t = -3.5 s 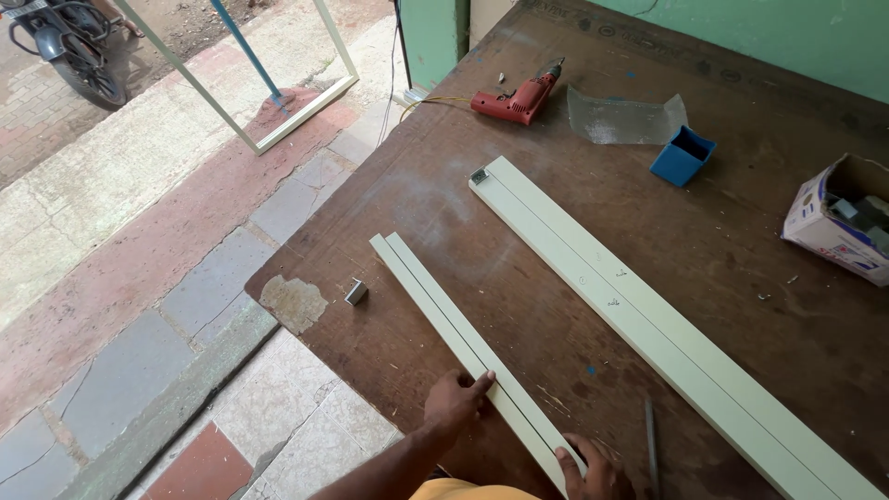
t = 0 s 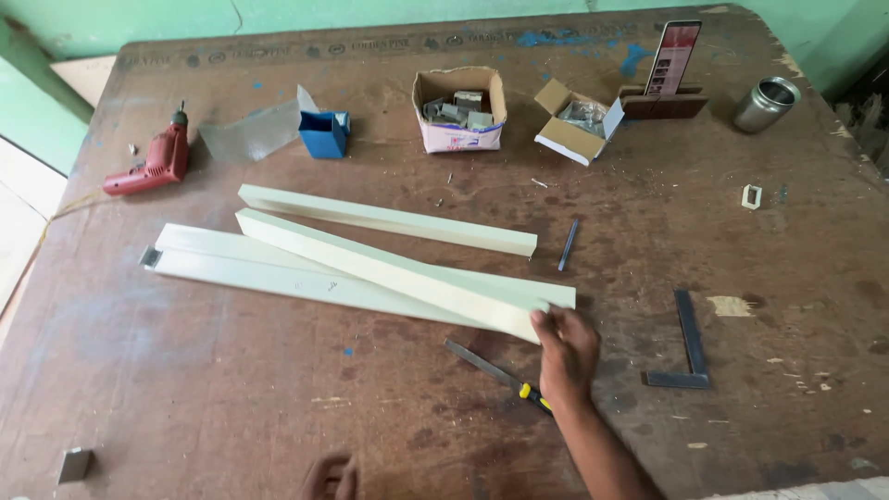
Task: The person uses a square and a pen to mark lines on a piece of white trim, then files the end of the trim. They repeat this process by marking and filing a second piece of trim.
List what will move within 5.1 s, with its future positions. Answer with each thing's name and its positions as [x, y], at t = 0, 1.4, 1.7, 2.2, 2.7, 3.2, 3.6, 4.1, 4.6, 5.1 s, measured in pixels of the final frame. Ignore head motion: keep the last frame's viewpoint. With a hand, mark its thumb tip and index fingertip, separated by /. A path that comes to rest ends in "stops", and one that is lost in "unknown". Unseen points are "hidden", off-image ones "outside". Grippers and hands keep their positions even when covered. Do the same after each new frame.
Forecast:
white trim piece: [382, 271] [340, 428] [341, 445] [349, 440] [353, 435] [355, 440] [359, 442] [363, 437] [360, 437] [370, 442]
dark metal try square: [692, 350] [692, 350] [690, 359] [545, 412] [520, 406] [527, 405] [528, 399] [534, 397] [531, 395] [527, 400]
file with black and yellow handle: [508, 381] [508, 381] [508, 381] [508, 381] [481, 365] [601, 401] [632, 396] [649, 385] [651, 381] [665, 377]
right hand: [535, 314]/[537, 313] [596, 375]/[603, 347] [666, 392]/[673, 372] [530, 465]/[526, 443] [558, 408]/[564, 384] [655, 437]/[673, 420] [671, 440]/[696, 429] [675, 436]/[699, 428] [670, 435]/[696, 428] [551, 303]/[564, 283]

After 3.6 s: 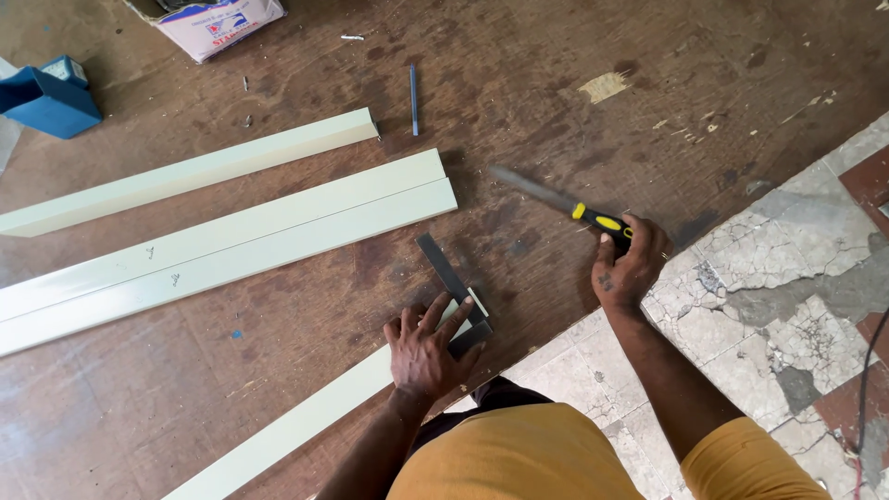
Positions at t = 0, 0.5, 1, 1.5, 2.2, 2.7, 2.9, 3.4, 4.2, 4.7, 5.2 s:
white trim piece: [313, 414] [313, 408] [310, 411] [327, 404] [319, 398] [328, 405] [326, 406] [324, 404] [311, 407] [309, 407] [314, 399]
dark metal try square: [451, 283] [457, 278] [452, 277] [452, 283] [458, 269] [465, 268] stops
file with black and yellow handle: [564, 204] [574, 187] [570, 185] [582, 177] stops
blue pen: [414, 100] [414, 100] [414, 100] [414, 100] [516, 206] [536, 255] [533, 267] [524, 285] [518, 289] [521, 293] [528, 296]
left hand: [478, 352]/[466, 306] [479, 349]/[469, 306] [475, 350]/[466, 308] [477, 352]/[466, 307] [478, 344]/[473, 297] stops
right hand: [602, 238]/[620, 217] [605, 232]/[624, 213] [600, 234]/[620, 215] [433, 168]/[436, 138] [525, 228]/[518, 188] [538, 249]/[524, 261] [528, 263]/[515, 266] [505, 284]/[496, 274] [496, 287]/[491, 281] [502, 293]/[495, 287] [505, 300]/[502, 294]

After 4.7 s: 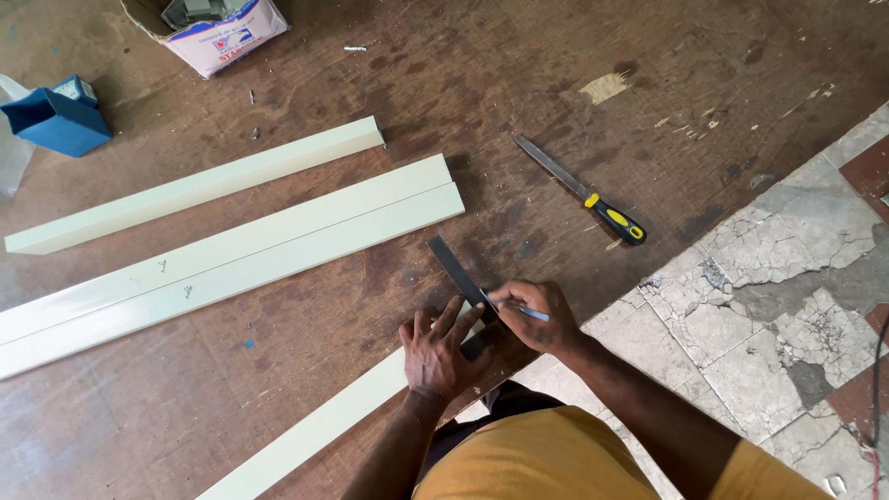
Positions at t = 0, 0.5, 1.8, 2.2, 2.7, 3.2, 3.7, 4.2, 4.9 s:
white trim piece: [314, 428] [319, 420] [316, 436] [297, 441] [316, 429] [322, 422] [322, 420] [319, 431] [309, 433]
dark metal try square: [464, 283] [466, 281] [467, 298] [380, 324] [439, 285] [445, 279] [444, 277] [441, 277] [438, 272]
blue pen: [520, 308] [526, 312] [541, 300] [494, 306] [493, 302] [495, 301] [497, 302] [499, 300] [508, 308]
left hand: [484, 355]/[477, 310] [486, 355]/[479, 306] [479, 364]/[477, 323] [392, 346]/[382, 327] [461, 335]/[457, 311] [474, 330]/[466, 308] [472, 330]/[463, 305] stops
right hand: [503, 307]/[496, 301] [507, 313]/[504, 307] [517, 290]/[508, 286] [477, 316]/[481, 300] [471, 310]/[481, 298] [478, 306]/[477, 294] [488, 306]/[478, 294] [489, 309]/[476, 289] [487, 303]/[490, 303]

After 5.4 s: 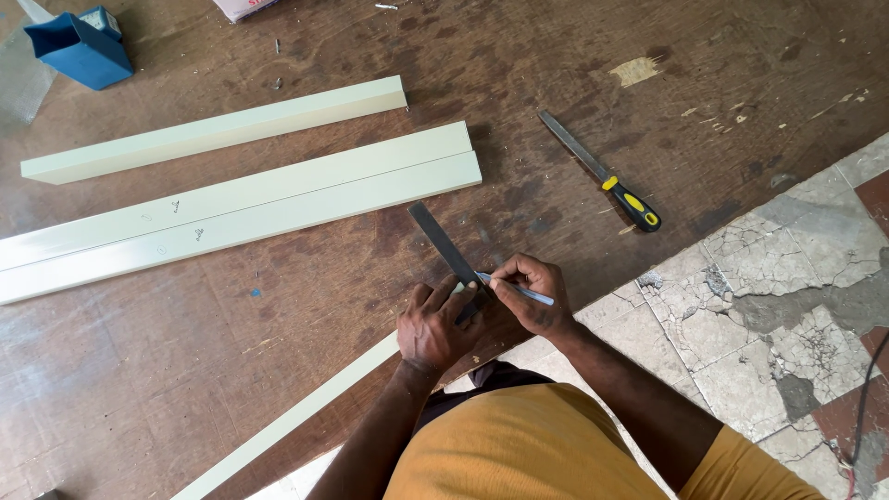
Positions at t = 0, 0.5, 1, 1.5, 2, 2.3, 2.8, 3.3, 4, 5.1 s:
white trim piece: [311, 403] [313, 401] [315, 402] [315, 403] [313, 401] [318, 403] [304, 395] [299, 399] [306, 399] [331, 404]
dark metal try square: [451, 254] [451, 254] [451, 255] [449, 256] [452, 262] [448, 278] [461, 279] stops
blue pen: [517, 287] [520, 285] [522, 277] [518, 281] [529, 283] [521, 314] [527, 302] [526, 307] [530, 307] [536, 301]
left hand: [476, 313]/[470, 290] [480, 312]/[470, 289] [480, 313]/[470, 291] [479, 314]/[470, 290] [473, 321]/[467, 297] [460, 330]/[459, 301] [463, 329]/[465, 308] [469, 329]/[469, 314] [482, 330]/[467, 310] [492, 331]/[480, 308]
right hand: [494, 281]/[498, 282] [497, 279]/[503, 282] [502, 273]/[503, 277] [496, 277]/[501, 279] [503, 277]/[500, 278] [495, 301]/[500, 297] [505, 298]/[512, 289] [502, 302]/[509, 294] [508, 302]/[513, 295] [516, 295]/[518, 289]

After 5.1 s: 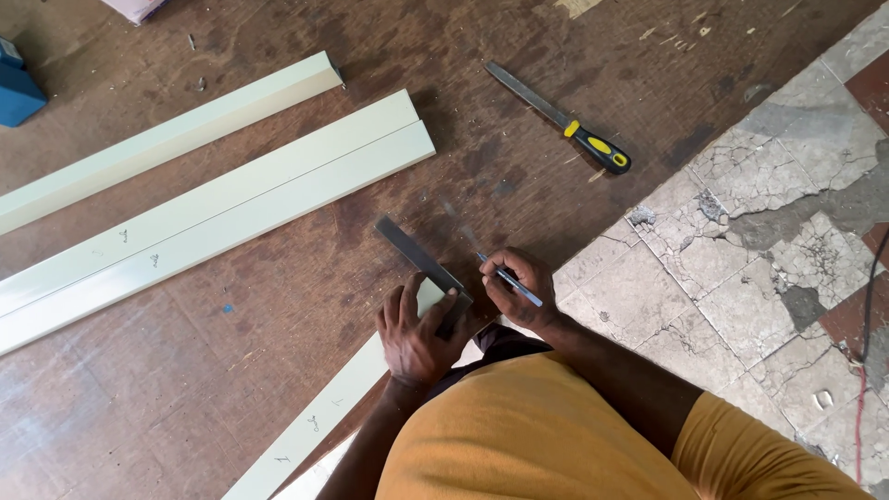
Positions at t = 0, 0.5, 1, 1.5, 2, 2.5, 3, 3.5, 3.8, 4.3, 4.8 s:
white trim piece: [314, 422] [288, 394] [297, 401] [290, 406] [281, 406] [283, 405] [282, 406] [280, 399] [280, 398] [278, 398] [267, 405]
blue pen: [510, 281] [509, 282] [509, 279] [499, 283] [479, 274] [483, 269] [488, 265] [488, 263] [491, 254] [489, 267] [489, 261]
left hand: [470, 318]/[453, 297] [462, 316]/[448, 293] [460, 313]/[444, 292] [454, 313]/[443, 291] [458, 314]/[445, 294] [459, 314]/[448, 293] [458, 313]/[447, 293] [461, 314]/[449, 292] [459, 314]/[449, 292] [458, 314]/[447, 293] [443, 313]/[430, 285]
right hand: [488, 277]/[490, 271] [487, 277]/[490, 271] [492, 269]/[481, 258] [484, 276]/[474, 262] [452, 267]/[458, 267] [456, 264]/[461, 264] [463, 268]/[469, 270] [466, 269]/[472, 269] [462, 261]/[467, 260] [462, 270]/[465, 267] [459, 260]/[460, 253]

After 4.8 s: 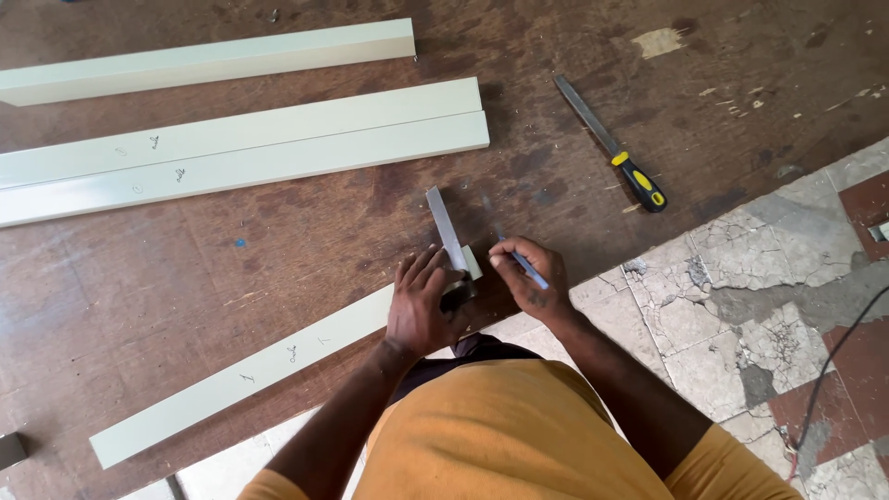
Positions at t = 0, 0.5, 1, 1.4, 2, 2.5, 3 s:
white trim piece: [283, 358] [291, 366] [296, 366] [322, 364] [356, 365] [332, 370] [316, 376]
dark metal try square: [451, 243] [426, 248] [443, 237] [443, 231] [455, 236] [453, 234] [452, 229]
blue pen: [524, 262] [501, 256] [504, 256] [504, 259] [510, 265] [530, 257] [517, 255]
left hand: [469, 304]/[462, 274] [424, 271]/[424, 259] [463, 287]/[461, 265] [472, 287]/[465, 257] [482, 288]/[471, 259] [479, 289]/[473, 260] [476, 292]/[473, 260]
right hand: [497, 255]/[496, 250] [472, 264]/[485, 255] [471, 260]/[484, 253] [484, 259]/[485, 252] [491, 263]/[492, 259] [511, 249]/[498, 243] [494, 251]/[490, 247]

